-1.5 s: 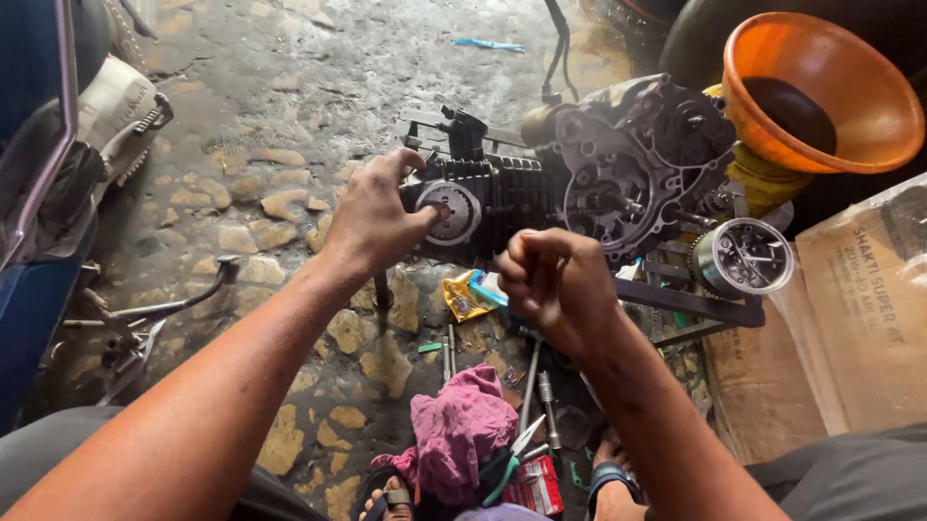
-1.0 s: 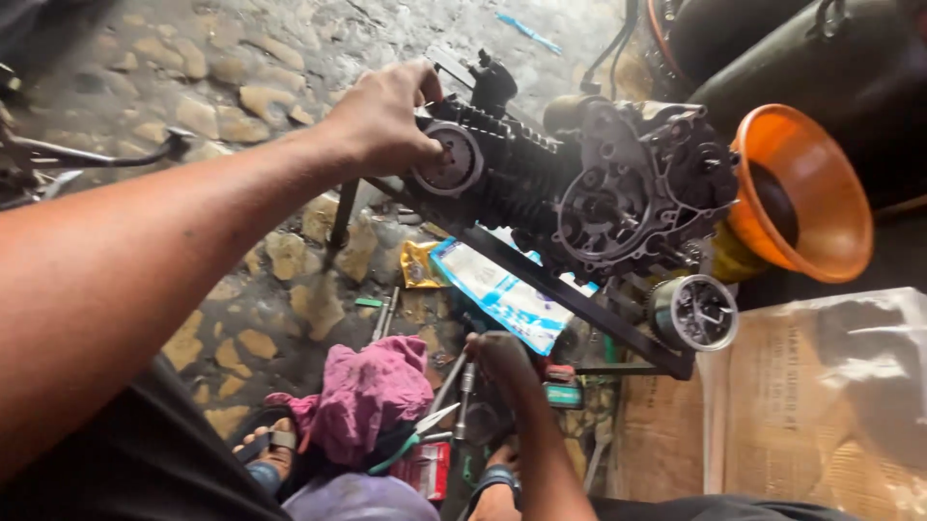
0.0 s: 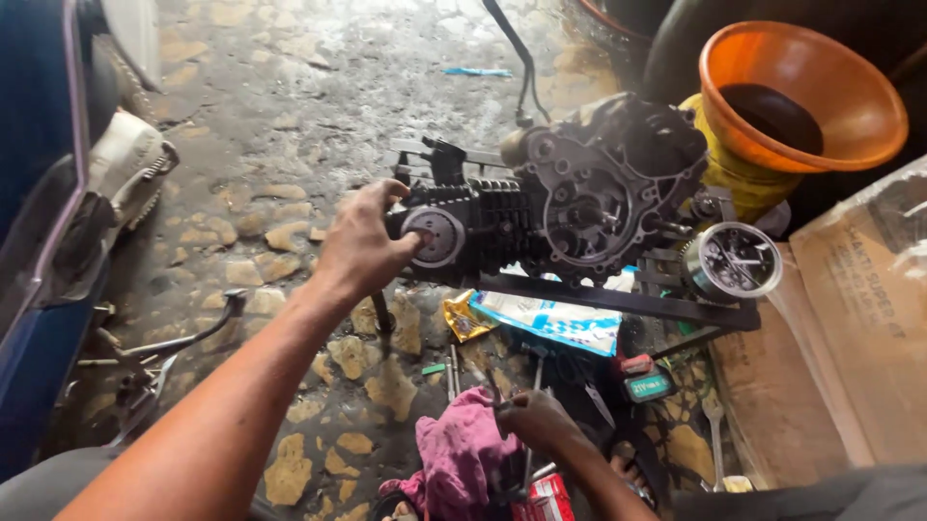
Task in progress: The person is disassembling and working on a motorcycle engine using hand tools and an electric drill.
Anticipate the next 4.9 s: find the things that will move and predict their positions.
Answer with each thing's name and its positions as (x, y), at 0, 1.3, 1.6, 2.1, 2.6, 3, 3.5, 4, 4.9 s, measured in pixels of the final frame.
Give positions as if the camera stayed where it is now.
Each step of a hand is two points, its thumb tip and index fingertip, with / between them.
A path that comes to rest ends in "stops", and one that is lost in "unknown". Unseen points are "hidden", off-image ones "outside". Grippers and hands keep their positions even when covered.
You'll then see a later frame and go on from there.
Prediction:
green-handled pliers: (505, 417) (368, 266) (380, 249) (393, 220) (406, 220) (473, 337) (481, 458) stops
left hand: (419, 237)/(401, 192) (409, 236)/(395, 199) (416, 240)/(399, 184) (409, 241)/(399, 184) (407, 241)/(397, 183) (399, 240)/(394, 188) (407, 241)/(395, 186) stops
right hand: (508, 426)/(513, 433) (458, 280)/(470, 308) (449, 259)/(477, 276) (451, 255)/(480, 276) (448, 254)/(476, 260) (467, 377)/(480, 397) (506, 408)/(491, 402) (463, 295)/(459, 284) (446, 240)/(437, 237)

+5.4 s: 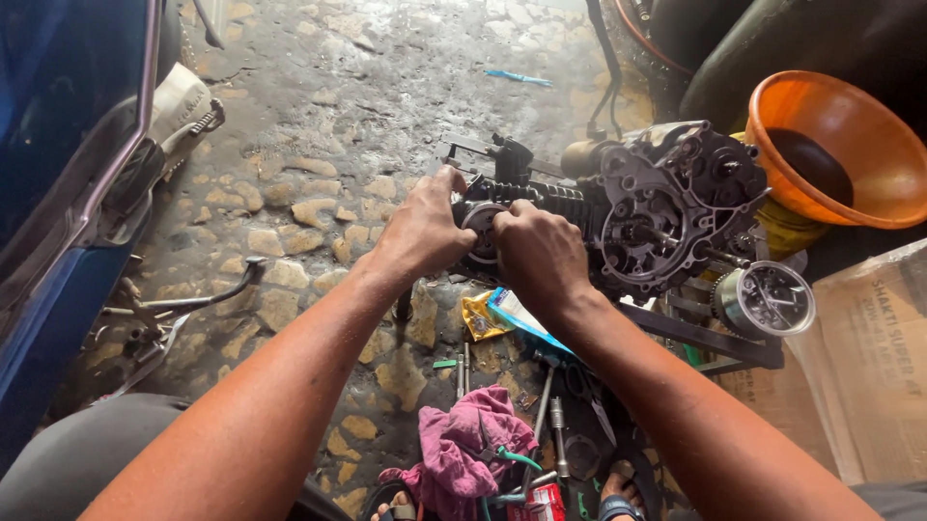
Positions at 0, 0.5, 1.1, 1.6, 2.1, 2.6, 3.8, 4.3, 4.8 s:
green-handled pliers: (504, 456) (504, 456) (504, 456) (504, 456) (504, 456) (495, 461) (537, 268) (492, 230) (515, 245)
left hand: (463, 236)/(456, 186) (462, 230)/(457, 185) (465, 232)/(459, 185) (459, 212)/(465, 220) (482, 244)/(480, 271) (473, 235)/(456, 194) (484, 237)/(465, 188) (485, 237)/(466, 196) (478, 236)/(455, 183)
right hand: (503, 235)/(507, 239) (506, 223)/(509, 223) (506, 236)/(506, 238) (502, 240)/(509, 248) (521, 403)/(518, 385) (498, 469)/(510, 461) (538, 243)/(543, 243) (530, 277)/(535, 277) (553, 268)/(560, 281)

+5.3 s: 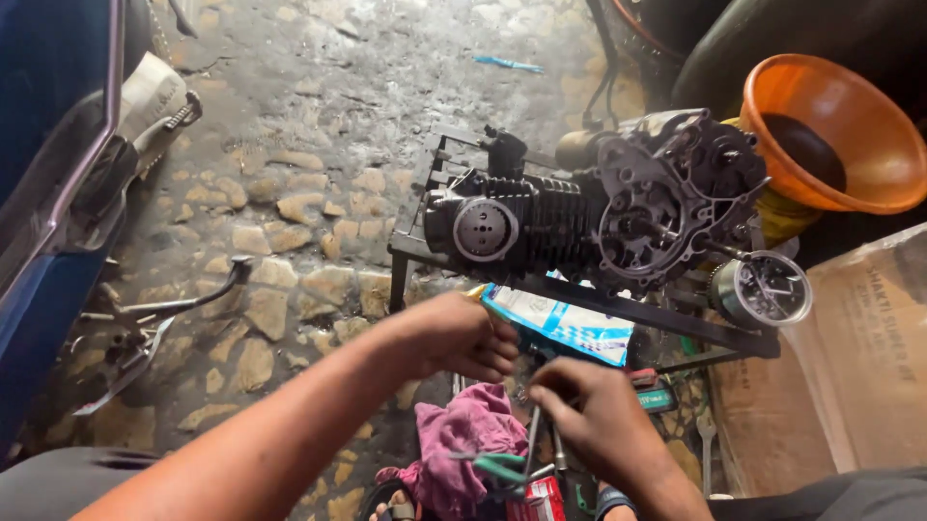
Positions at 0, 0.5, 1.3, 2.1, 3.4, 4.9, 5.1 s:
green-handled pliers: (492, 465) (471, 488) stops
small sprocket bolt: hidden hidden (503, 274) (489, 229) hidden hidden hidden
left hand: (497, 329)/(516, 340) (525, 346)/(553, 340) (496, 267)/(492, 287) (455, 234)/(454, 237) (456, 235)/(455, 243) (460, 231)/(443, 236) (460, 234)/(443, 235)
right hand: (530, 407)/(527, 395) (521, 360)/(518, 342) (503, 282)/(507, 273) (495, 234)/(493, 227) (497, 229)/(501, 228) (493, 242)/(495, 237) (490, 239)/(496, 233)

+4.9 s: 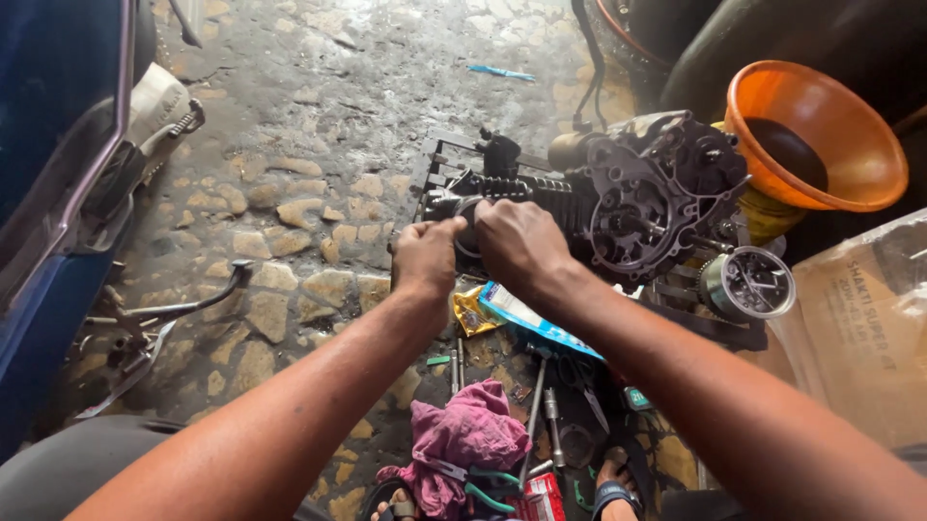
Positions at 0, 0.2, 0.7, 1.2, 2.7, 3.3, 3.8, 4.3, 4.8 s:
left hand: (458, 225)/(442, 230) (458, 228)/(441, 229) (457, 224)/(443, 225) (455, 228)/(442, 232) (457, 225)/(443, 231) (436, 244)/(442, 240) (427, 246)/(427, 235) (412, 236)/(427, 243) (454, 279)/(476, 289)
right hand: (491, 235)/(493, 230) (489, 232)/(494, 227) (486, 235)/(493, 230) (489, 238)/(498, 228) (488, 244)/(490, 235) (490, 241)/(497, 230) (481, 234)/(491, 219) (474, 236)/(485, 240) (473, 302)/(471, 289)

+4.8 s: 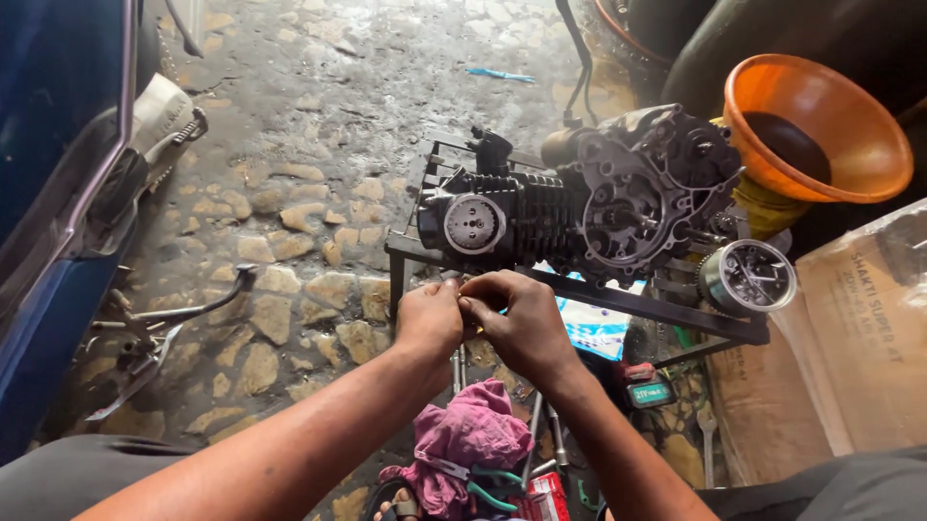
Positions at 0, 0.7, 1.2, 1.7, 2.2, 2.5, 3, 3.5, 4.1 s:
small sprocket bolt: (461, 294) (472, 223) hidden hidden hidden hidden hidden hidden hidden
left hand: (450, 279)/(472, 289) (430, 240)/(459, 251) (436, 236)/(464, 248) (434, 235)/(466, 249) (435, 236)/(465, 251) (432, 235)/(458, 250) (433, 230)/(455, 246) (439, 229)/(445, 246) (454, 226)/(443, 169)
right hand: (467, 301)/(465, 289) (471, 226)/(473, 216) (470, 228)/(474, 223) (465, 226)/(476, 218) (472, 230)/(479, 220) (475, 231)/(480, 224) (472, 234)/(475, 221) (477, 225)/(478, 218) (478, 226)/(477, 223)

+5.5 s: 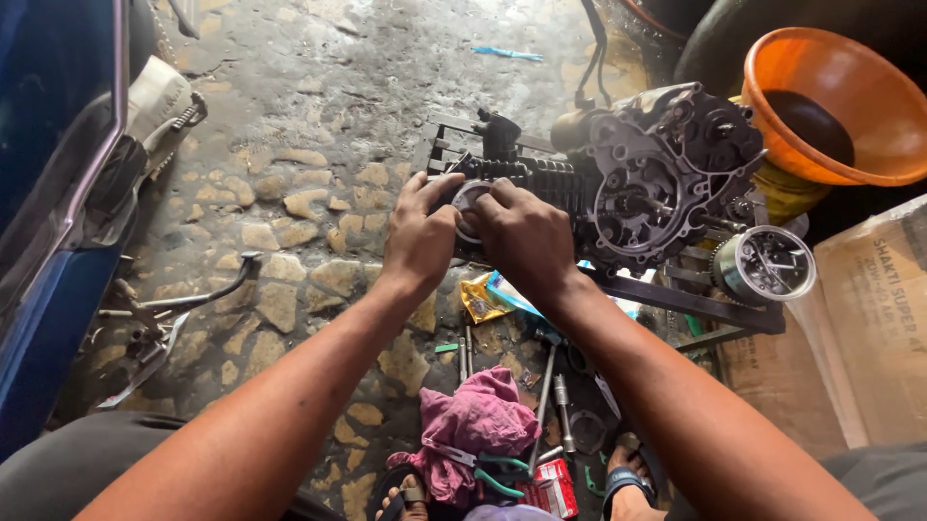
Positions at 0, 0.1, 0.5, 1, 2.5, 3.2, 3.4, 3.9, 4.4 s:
left hand: (448, 210)/(459, 175) (448, 211)/(457, 176) (449, 210)/(457, 177) (453, 208)/(458, 174) (454, 211)/(455, 174) (455, 212)/(455, 175) (459, 213)/(446, 174) (472, 218)/(467, 217) (459, 223)/(464, 215)
right hand: (469, 217)/(474, 209) (465, 216)/(475, 207) (466, 216)/(474, 206) (471, 215)/(477, 216) (468, 211)/(477, 214) (474, 213)/(480, 212) (482, 215)/(488, 196) (505, 355)/(515, 361) (439, 421)/(470, 397)

